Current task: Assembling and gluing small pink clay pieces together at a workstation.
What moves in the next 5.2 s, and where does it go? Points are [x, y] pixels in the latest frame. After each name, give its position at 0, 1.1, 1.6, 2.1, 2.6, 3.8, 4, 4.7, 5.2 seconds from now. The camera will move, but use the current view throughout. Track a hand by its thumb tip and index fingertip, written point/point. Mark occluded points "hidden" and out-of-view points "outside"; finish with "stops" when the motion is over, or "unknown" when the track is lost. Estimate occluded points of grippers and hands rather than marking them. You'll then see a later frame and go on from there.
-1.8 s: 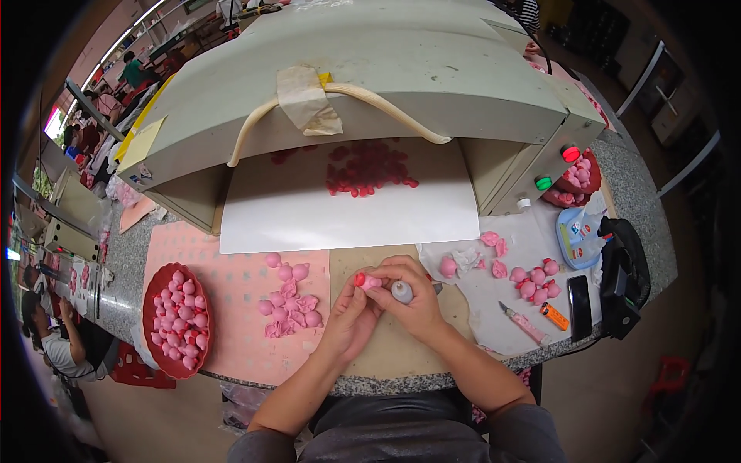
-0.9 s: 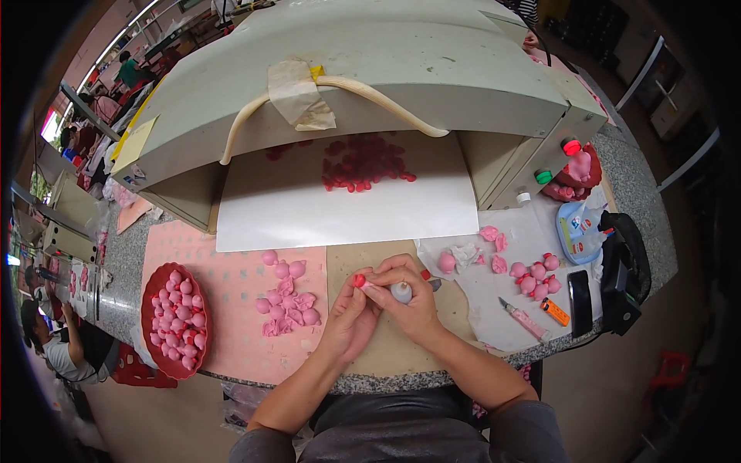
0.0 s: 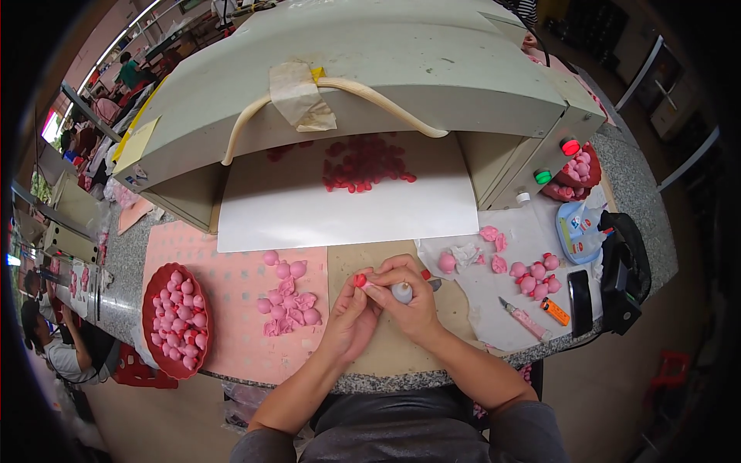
small glue bottle: hidden [392, 291] [417, 287] [407, 288] [409, 269] [406, 269] [399, 276] [391, 278] [388, 284]
pink figurine with red feet: hidden [358, 276] [198, 300] hidden hidden hidden hidden hidden hidden
pink figurine half shell: [287, 286] [287, 286] [287, 286] [284, 290] [331, 272] [350, 289] [356, 287] stops
small red feet piece: hidden hidden hidden hidden hidden [382, 265] [373, 275] [366, 279] [365, 284]

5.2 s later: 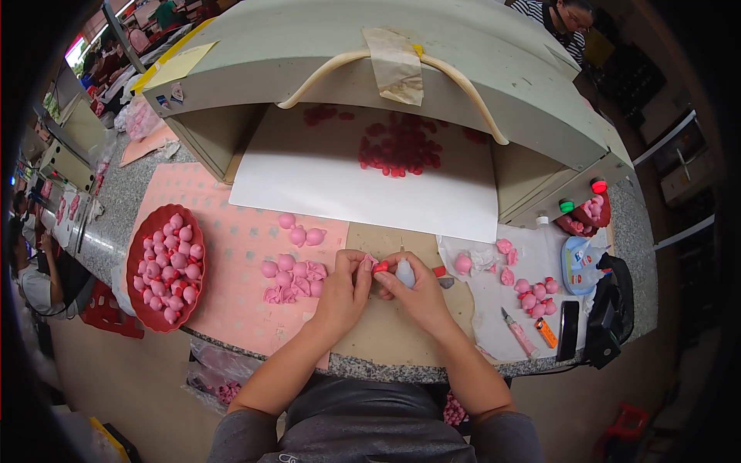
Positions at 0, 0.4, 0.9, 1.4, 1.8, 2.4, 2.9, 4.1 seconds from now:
small glue bottle: [404, 272] [405, 275] [406, 270] [409, 275] [415, 271] [407, 285] [409, 285] [428, 266]
pink figurine half shell: [369, 263] [375, 268] [378, 263] [387, 274] [395, 266] [396, 259] [381, 243] [376, 267]
small red feet piece: [381, 267] [387, 270] [389, 263] [394, 273] [400, 267] [392, 261] [385, 255] [366, 267]
left hand: [367, 265]/[360, 260] [372, 271]/[373, 260] [373, 265]/[377, 262] [377, 269]/[387, 269] [383, 265]/[394, 263] [380, 260]/[391, 249] [369, 257]/[376, 238] [357, 255]/[380, 256]
right hand: [381, 275]/[382, 266] [384, 278]/[379, 270] [384, 271]/[378, 266] [385, 278]/[383, 272] [389, 274]/[386, 270] [397, 260]/[392, 263] [414, 257]/[393, 263] [417, 266]/[430, 264]

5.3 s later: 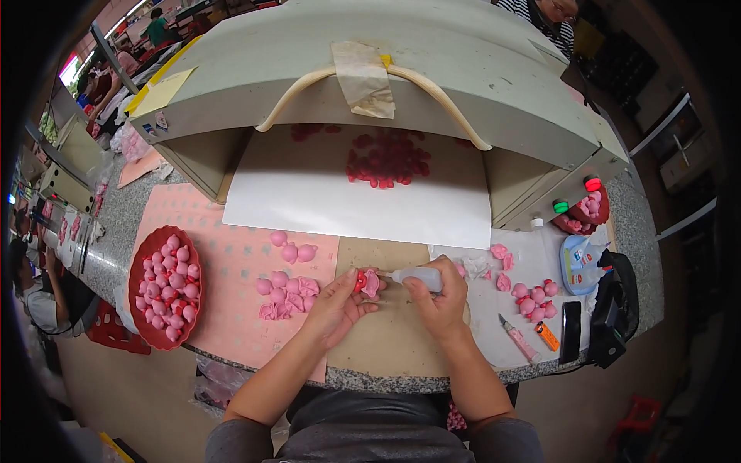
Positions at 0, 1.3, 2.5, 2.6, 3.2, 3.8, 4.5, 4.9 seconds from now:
pink figurine half shell: [370, 282] [372, 278] hidden hidden hidden [368, 265] stops

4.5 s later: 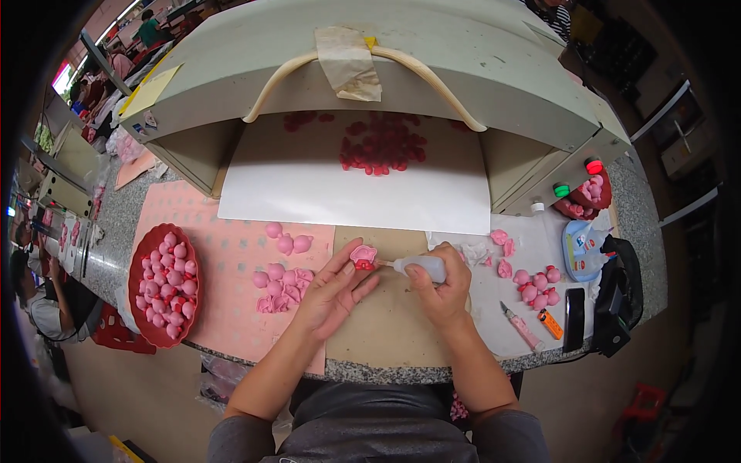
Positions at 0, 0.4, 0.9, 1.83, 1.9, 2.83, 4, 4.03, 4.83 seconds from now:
small glue bottle: [421, 269] [414, 273] [506, 264] [444, 297] [443, 300] [424, 295] [412, 290] stops
pink figurine half shell: [364, 253] [362, 254] [357, 257] [362, 256] [363, 257] [364, 255] [378, 271] [377, 271] [382, 282]
small red feet piece: [365, 265] [362, 266] [355, 267] [358, 265] [358, 266] [358, 262] [373, 274] [369, 268] [367, 282]
pink figurine half shell: [504, 269] [504, 269] [473, 274] [421, 282] [419, 284] [406, 283] [387, 270] [386, 270] [388, 280]
left hand: [350, 267]/[359, 241] [350, 267]/[359, 241] [341, 262]/[355, 245] [340, 257]/[359, 243] [340, 257]/[359, 244] [340, 254]/[363, 242] [365, 272]/[379, 258] [367, 274]/[379, 258] [376, 291]/[377, 272]
right hand: [407, 268]/[423, 266] [398, 274]/[415, 269] [488, 266]/[511, 253] [425, 303]/[423, 284] [429, 301]/[425, 281] [412, 289]/[409, 271] [387, 284]/[383, 261] [387, 285]/[382, 263] [384, 295]/[389, 269]

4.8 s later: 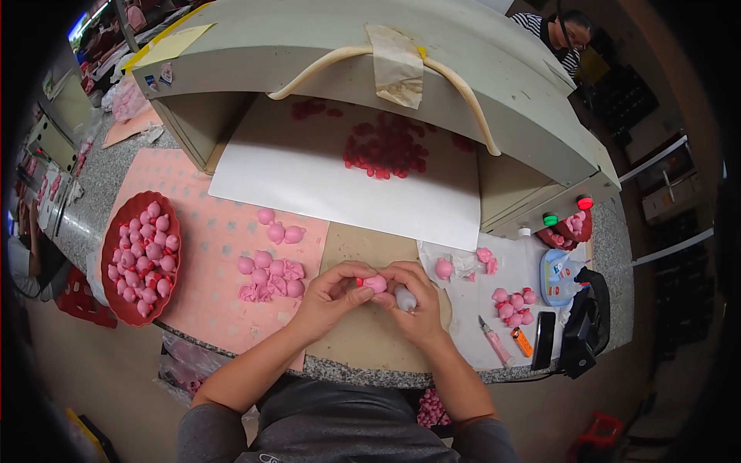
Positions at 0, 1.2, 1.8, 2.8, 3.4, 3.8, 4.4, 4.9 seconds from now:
small glue bottle: [405, 299] [404, 288] [397, 291] [401, 286] [401, 291] [398, 282] [399, 291] [398, 295]
pink figurine half shell: [374, 285] [365, 270] [368, 273] [370, 270] [368, 271] [369, 261] [365, 266] [367, 270]
small red feet piece: [359, 282] hidden hidden [385, 276] [382, 277] [379, 267] [371, 268] [374, 272]
pink figurine half shell: [377, 284] [367, 268] [369, 272] [370, 268] [367, 270] [367, 259] [363, 261] [364, 265]
left hand: [368, 293]/[371, 274] [346, 271]/[353, 257] [348, 274]/[353, 261] [358, 267]/[364, 242] [355, 273]/[361, 252] [355, 261]/[369, 243] [354, 269]/[370, 252] unknown
right hand: [375, 298]/[383, 273] [373, 281]/[375, 262] [365, 287]/[368, 265] [370, 285]/[382, 259] [370, 288]/[381, 260] [367, 281]/[382, 254] [369, 285]/[382, 257] [372, 287]/[384, 262]

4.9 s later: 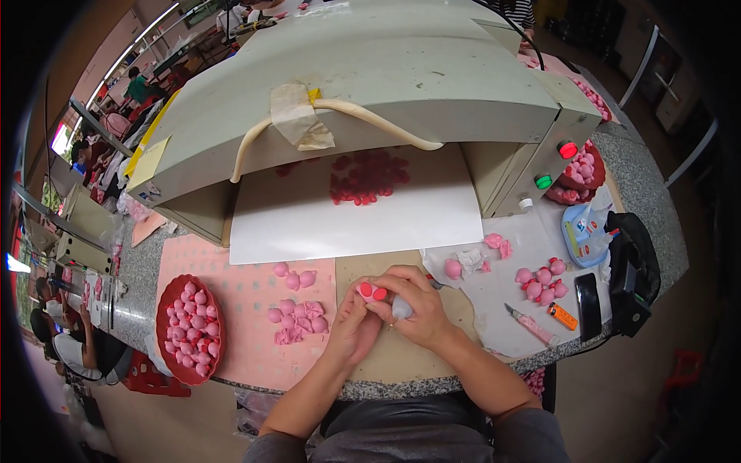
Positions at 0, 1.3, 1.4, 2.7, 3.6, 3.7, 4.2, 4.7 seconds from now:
small glue bottle: [402, 307] [428, 288] [429, 285] [388, 210] [409, 288] [408, 292] [416, 291] [409, 285]
pink figurine half shell: [281, 269] [281, 269] [281, 269] [332, 281] [364, 291] [365, 292] [366, 299] [365, 289]
right hand: [377, 305]/[378, 280] [401, 285]/[402, 270] [402, 284]/[402, 269] [371, 214]/[376, 203] [383, 292]/[379, 267] [384, 298]/[375, 272] [393, 290]/[386, 276] [382, 286]/[380, 283]

